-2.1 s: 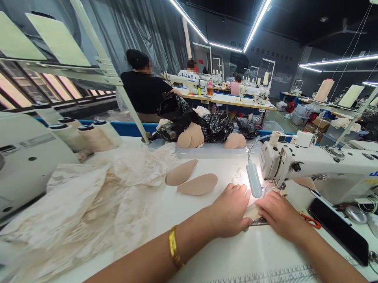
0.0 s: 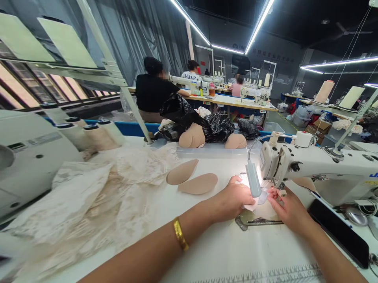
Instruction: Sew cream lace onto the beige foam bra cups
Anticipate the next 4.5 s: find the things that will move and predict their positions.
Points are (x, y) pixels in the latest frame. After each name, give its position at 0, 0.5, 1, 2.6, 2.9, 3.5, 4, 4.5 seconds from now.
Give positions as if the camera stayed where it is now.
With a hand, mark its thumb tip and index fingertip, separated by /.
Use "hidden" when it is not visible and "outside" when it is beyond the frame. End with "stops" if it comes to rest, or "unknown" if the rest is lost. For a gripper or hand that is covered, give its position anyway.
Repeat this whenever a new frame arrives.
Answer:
lace-covered foam bra cup: (258, 202) (256, 204) (257, 202) (245, 180) stops
cream lace piece: hidden hidden hidden (139, 243) (213, 261) (229, 248) (224, 255) (221, 253)
beige foam bra cup: (199, 184) (199, 184) (199, 184) (199, 184) (199, 184) (199, 184) (203, 185) (198, 196)
left hand: (243, 203)/(248, 209) (235, 206)/(242, 213) (242, 206)/(243, 212) (143, 236)/(148, 241) (196, 253)/(208, 256) (218, 232)/(212, 231) (213, 198)/(209, 190) (195, 196)/(191, 199)
right hand: (271, 197)/(269, 195) (273, 198)/(268, 195) (273, 200)/(268, 198) (252, 227)/(249, 233) (222, 234)/(217, 235) (243, 220)/(245, 225) (243, 210)/(246, 220) (241, 211)/(242, 215)

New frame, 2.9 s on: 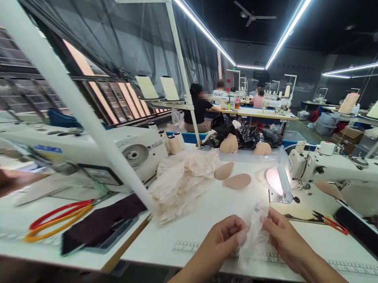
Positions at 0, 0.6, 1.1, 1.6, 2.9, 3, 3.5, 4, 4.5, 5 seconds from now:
cream lace piece: (254, 234) (265, 228) (259, 235) (257, 234) (261, 235) (261, 237) (263, 237) (260, 233) (267, 197) (260, 207)
beige foam bra cup: (237, 181) (237, 181) (240, 180) (239, 187) (226, 168) (229, 171) (244, 186) (265, 207) (268, 193) (273, 205)
beige foam bra cup: hidden hidden hidden (242, 187) (250, 183) stops
left hand: (242, 226)/(248, 232) (258, 212)/(252, 212) (247, 191)/(244, 185) (236, 187)/(234, 189) (242, 174)/(240, 174) (235, 169)/(233, 169) (229, 167)/(228, 172) (271, 216)/(268, 208) (257, 201)/(255, 205) (267, 209)/(267, 215)
right hand: (261, 214)/(254, 217) (274, 210)/(275, 216) (273, 203)/(275, 213) (271, 204)/(271, 209) (277, 204)/(276, 211) (277, 205)/(276, 213) (274, 203)/(274, 213) (271, 210)/(271, 215) (288, 203)/(280, 204) (292, 210)/(280, 212)

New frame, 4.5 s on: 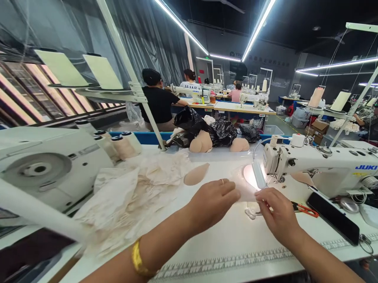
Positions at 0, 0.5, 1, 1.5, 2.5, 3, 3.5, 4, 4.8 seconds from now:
cream lace piece: (243, 198) (238, 208) (237, 209) (238, 205) (244, 197) (237, 210) (248, 227) (248, 232) (252, 228)
beige foam bra cup: (243, 193) (250, 204) (254, 205) (254, 204) (255, 198) (245, 204) (251, 226) (250, 231) (254, 228)
left hand: (233, 204)/(230, 209) (245, 208)/(245, 215) (251, 208)/(250, 216) unknown
right hand: (264, 200)/(256, 204) (269, 205)/(258, 209) (269, 210)/(260, 216) (269, 207)/(260, 209) (271, 199)/(264, 199) (255, 206)/(259, 193) (262, 236)/(265, 211) (266, 224)/(265, 225) (264, 233)/(267, 215)

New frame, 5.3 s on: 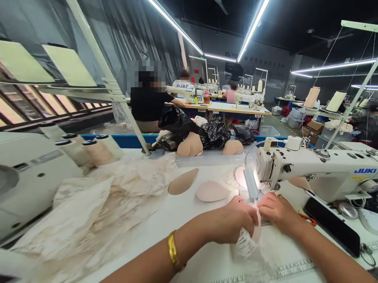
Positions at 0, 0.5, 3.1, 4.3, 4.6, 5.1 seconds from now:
cream lace piece: (251, 234) (254, 232) (261, 210) (258, 206) stops
beige foam bra cup: (254, 222) (253, 217) (258, 203) stops
left hand: (238, 236)/(244, 248) (235, 227)/(247, 238) (249, 213)/(247, 217) (240, 208)/(243, 216) (241, 209)/(244, 215) (243, 209)/(247, 213)
right hand: (265, 208)/(259, 218) (268, 206)/(257, 211) (276, 202)/(267, 198) (272, 207)/(259, 200) (270, 205)/(258, 195) (274, 198)/(268, 194)

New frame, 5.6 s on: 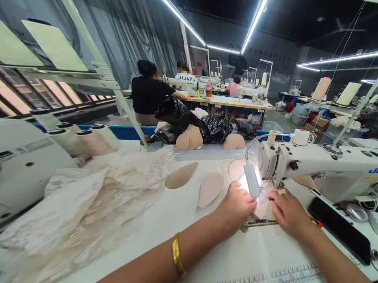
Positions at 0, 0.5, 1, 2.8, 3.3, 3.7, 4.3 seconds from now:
cream lace piece: (261, 204) (258, 201) (254, 191) (239, 199) hidden hidden hidden
beige foam bra cup: (260, 205) (257, 201) (252, 191) (239, 201) hidden hidden hidden
cream lace piece: hidden hidden hidden hidden (145, 178) (149, 163) (228, 225)
left hand: (244, 207)/(248, 211) (247, 217)/(249, 222) (249, 195)/(249, 201) (238, 258)/(237, 259) (151, 181)/(151, 174) (143, 135)/(147, 146) unknown
right hand: (275, 203)/(266, 201) (272, 211)/(263, 217) (270, 206)/(258, 205) (252, 228)/(244, 228) (238, 248)/(251, 267) unknown

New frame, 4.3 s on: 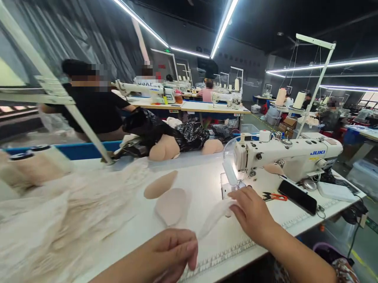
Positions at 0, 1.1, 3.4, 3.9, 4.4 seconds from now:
cream lace piece: (213, 219) (218, 220) (201, 245) (202, 250) (191, 252)
beige foam bra cup: (161, 185) (161, 185) (175, 176) (225, 209) (221, 205)
right hand: (240, 205)/(234, 200) (268, 200)/(267, 197) (233, 193)/(231, 203) (231, 213)/(230, 218) (234, 203)/(232, 213)

